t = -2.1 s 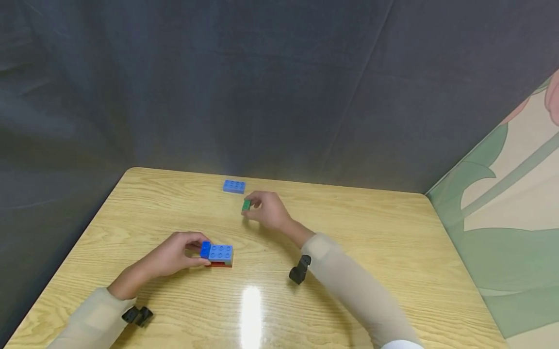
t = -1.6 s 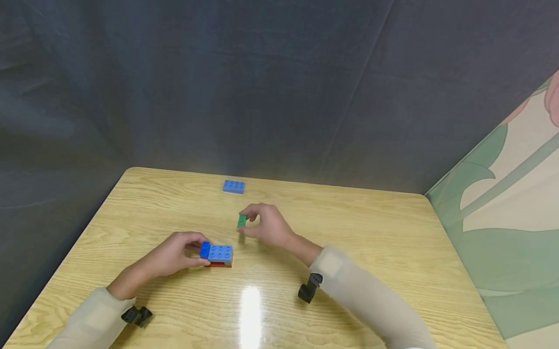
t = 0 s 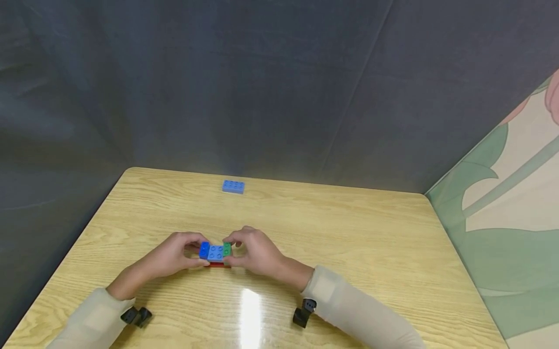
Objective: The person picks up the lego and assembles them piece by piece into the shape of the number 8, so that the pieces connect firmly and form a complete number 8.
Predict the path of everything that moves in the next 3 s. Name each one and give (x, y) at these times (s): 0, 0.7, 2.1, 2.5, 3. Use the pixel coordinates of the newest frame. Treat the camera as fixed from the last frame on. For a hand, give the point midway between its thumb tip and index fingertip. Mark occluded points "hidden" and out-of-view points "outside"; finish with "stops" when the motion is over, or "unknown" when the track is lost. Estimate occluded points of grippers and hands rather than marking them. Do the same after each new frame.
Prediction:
left hand: (216, 258) (216, 258) (217, 254) (215, 219) (224, 185)

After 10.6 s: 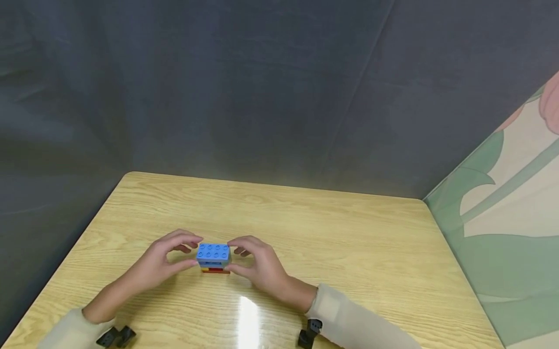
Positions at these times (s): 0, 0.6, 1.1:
light blue 2x4 lego brick: (213, 252) (215, 247) (218, 235)
left hand: (207, 252) (211, 248) (214, 234)
right hand: (232, 257) (232, 251) (235, 237)

